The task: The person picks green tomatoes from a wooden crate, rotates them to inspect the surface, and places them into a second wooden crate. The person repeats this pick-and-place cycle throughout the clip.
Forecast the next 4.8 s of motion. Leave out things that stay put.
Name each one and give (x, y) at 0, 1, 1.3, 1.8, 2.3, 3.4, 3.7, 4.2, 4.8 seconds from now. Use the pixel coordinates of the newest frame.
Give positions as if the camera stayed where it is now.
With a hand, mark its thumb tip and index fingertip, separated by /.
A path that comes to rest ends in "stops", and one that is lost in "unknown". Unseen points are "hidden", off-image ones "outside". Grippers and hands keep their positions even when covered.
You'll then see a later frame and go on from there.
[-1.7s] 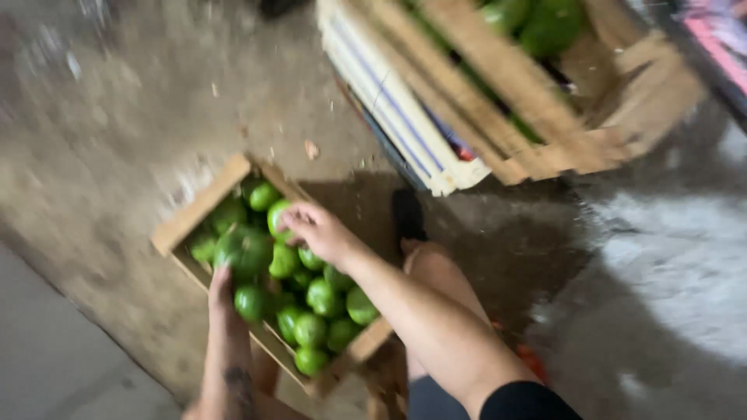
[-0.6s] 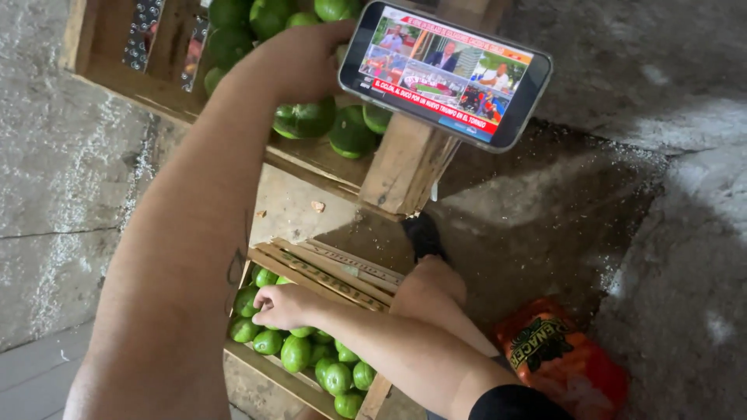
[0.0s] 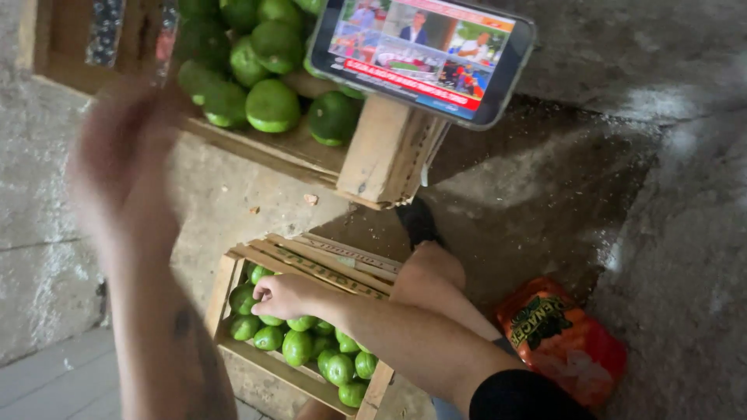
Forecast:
round green tomato: hidden (266, 346) (261, 344) (256, 333) (300, 316) (322, 332) (296, 315) (275, 316) (290, 300)
light green tomato: hidden (289, 342) (289, 342) (295, 335) (285, 343) (270, 330) (267, 352) (285, 354) (280, 352)
left hand: (173, 133)/(162, 98) (278, 345)/(250, 348) (277, 336)/(242, 349) (314, 336)/(278, 330) (282, 346)/(275, 337) (266, 321)/(263, 317) (255, 326)/(265, 329) (274, 329)/(264, 311) (270, 326)/(264, 313)
right hand: (254, 311)/(257, 298) (253, 318)/(251, 317) (253, 327)/(251, 327) (236, 325)/(243, 326) (277, 314)/(272, 311) (292, 322)/(292, 302) (274, 293)/(275, 297) (280, 289)/(278, 293) (285, 298)/(287, 285)

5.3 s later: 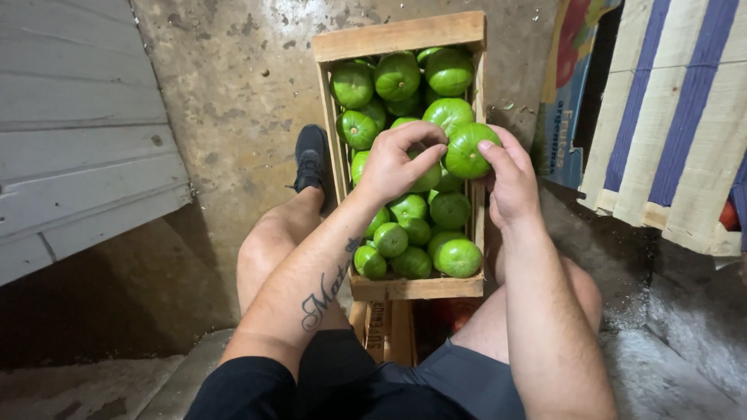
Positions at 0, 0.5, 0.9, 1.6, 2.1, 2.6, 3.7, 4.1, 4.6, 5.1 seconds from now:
round green tomato: (472, 150) (475, 143) (456, 134) (411, 95) (418, 176) (413, 193) (425, 182) (451, 177) (444, 147) (447, 146)
light green tomato: (425, 175) (425, 183) (430, 190) (486, 151) (475, 126) (460, 153) (450, 140) (422, 136) (420, 196) (422, 198)
left hand: (442, 151)/(445, 142) (435, 147)/(443, 112) (452, 159)/(443, 113) (412, 130)/(409, 57) (459, 135)/(459, 127) (460, 152)/(456, 155) (447, 134)/(459, 112) (399, 110)/(417, 92) (457, 176)/(442, 127) (458, 184)/(445, 119)
right hand: (481, 141)/(480, 125) (498, 131)/(491, 119) (504, 130)/(477, 118) (510, 158)/(477, 122) (491, 126)/(497, 106) (510, 122)/(474, 118) (506, 130)/(463, 107) (458, 150)/(446, 142) (484, 139)/(467, 123) (447, 167)/(466, 122)

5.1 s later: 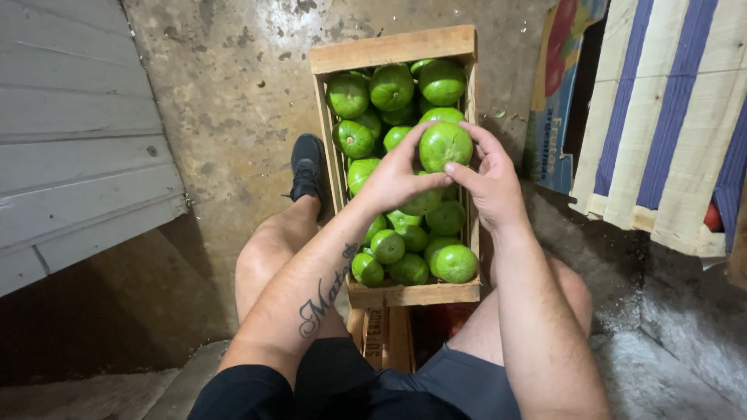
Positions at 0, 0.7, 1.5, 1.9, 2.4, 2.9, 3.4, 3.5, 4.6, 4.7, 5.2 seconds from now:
round green tomato: (445, 147) (451, 154) (456, 151) (471, 148) (460, 155) (462, 146) (441, 124) (434, 119) (445, 118) (414, 115) (744, 29)
light green tomato: (420, 199) (421, 199) (423, 194) (423, 197) (422, 204) (420, 194) (423, 183) (419, 175) (409, 183) (396, 172) (640, 159)
left hand: (457, 184)/(442, 120) (459, 186)/(452, 119) (459, 188)/(453, 120) (445, 171)/(454, 114) (455, 173)/(461, 136) (460, 140)/(462, 161) (433, 132)/(438, 112) (422, 127)/(428, 108) (423, 142)/(419, 93) (408, 135)/(403, 85) (679, 123)/outside
right hand: (445, 169)/(462, 123) (460, 151)/(462, 128) (474, 145)/(468, 123) (516, 130)/(477, 137) (506, 129)/(469, 133) (497, 129)/(460, 136) (489, 133)/(450, 140) (451, 158)/(435, 151) (459, 135)/(471, 106) (439, 141)/(439, 114) (453, 107)/(440, 98)

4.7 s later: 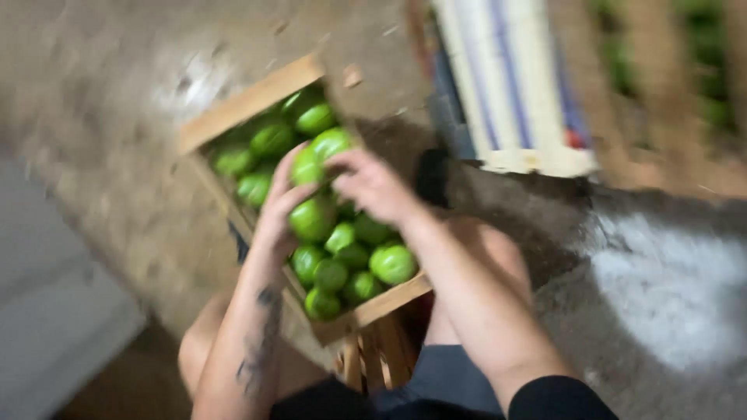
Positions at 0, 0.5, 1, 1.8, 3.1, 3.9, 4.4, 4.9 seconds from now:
round green tomato: (312, 166) (436, 57) hidden hidden hidden hidden hidden hidden
light green tomato: (312, 217) (418, 157) (605, 7) hidden hidden hidden hidden hidden
large ribbed green tomato: hidden hidden hidden hidden (283, 215) (306, 185) (322, 188) (327, 182)
glossy green tomato: hidden hidden hidden hidden (325, 192) (357, 219) (353, 221) (351, 216)
left hand: (309, 184)/(297, 143) (433, 125)/outside outside outside (279, 192)/(272, 172) (303, 186)/(275, 162) (306, 174)/(310, 167) (326, 195)/(307, 151)
right hand: (339, 181)/(334, 159) (338, 150)/(329, 146) (342, 143)/(333, 150) (349, 140)/(340, 141) (316, 204)/(313, 171) (332, 185)/(329, 158) (333, 198)/(330, 159) (339, 190)/(342, 168)

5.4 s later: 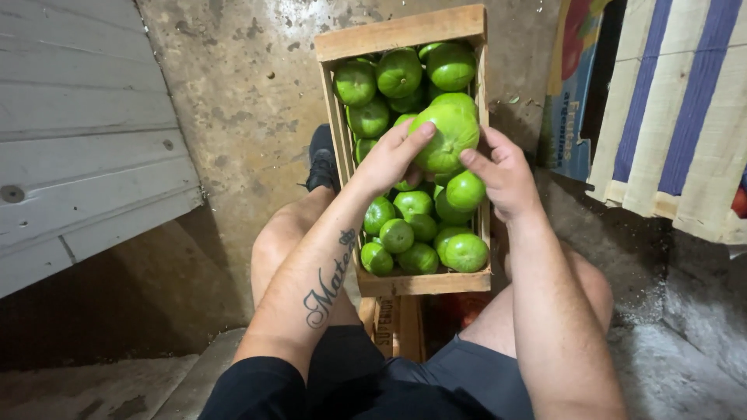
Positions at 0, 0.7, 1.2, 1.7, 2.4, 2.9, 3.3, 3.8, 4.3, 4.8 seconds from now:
large ribbed green tomato: (445, 138) (432, 139) (425, 178) (428, 196) (429, 201) (430, 201) (429, 202) (422, 201) (371, 215) outside
glossy green tomato: (465, 190) (470, 188) (467, 145) (466, 149) (460, 154) (460, 155) (457, 154) (452, 155) (420, 168) hidden
left hand: (431, 126)/(441, 130) (430, 119)/(432, 112) (430, 137)/(439, 132) (453, 152)/(453, 151) (456, 163)/(453, 149) (454, 163)/(452, 149) (455, 165)/(451, 151) (451, 163)/(447, 144) (402, 171)/(418, 132) unknown
right hand: (464, 149)/(465, 126) (476, 141)/(465, 126) (474, 155)/(482, 120) (483, 149)/(478, 120) (457, 170)/(465, 121) (461, 171)/(466, 121) (461, 170)/(463, 121) (463, 175)/(459, 123) (435, 138)/(426, 113) (485, 96)/(465, 89)

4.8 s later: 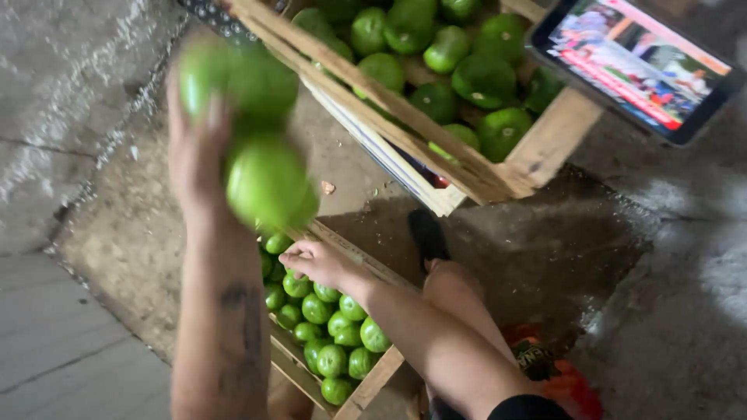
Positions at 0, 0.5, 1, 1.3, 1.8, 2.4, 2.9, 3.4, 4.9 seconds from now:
large ribbed green tomato: (268, 181) (439, 68) (451, 64) (451, 64) hidden hidden hidden hidden hidden
glossy green tomato: (237, 82) outside outside outside hidden hidden hidden hidden hidden
plump green tomato: (228, 293) (228, 293) (228, 293) (228, 293) (228, 293) (285, 303) (302, 290) stops
small green tomato: (331, 359) (331, 359) (331, 359) (331, 359) (331, 359) (331, 359) (362, 351) (306, 333) (306, 340)
left hand: (229, 112)/(208, 53) (467, 31)/outside outside (239, 173)/(243, 169) (279, 303)/(255, 287) (292, 308)/(296, 292) (374, 357)/(365, 341) (301, 293)/(305, 280) (321, 310)/(306, 276)
right hand: (286, 262)/(289, 257) (291, 253)/(287, 248) (289, 254)/(286, 253) (285, 256)/(285, 253) (294, 259)/(292, 256) (290, 291)/(296, 270) (317, 256)/(312, 255) (319, 260)/(314, 257) (332, 257)/(327, 259)

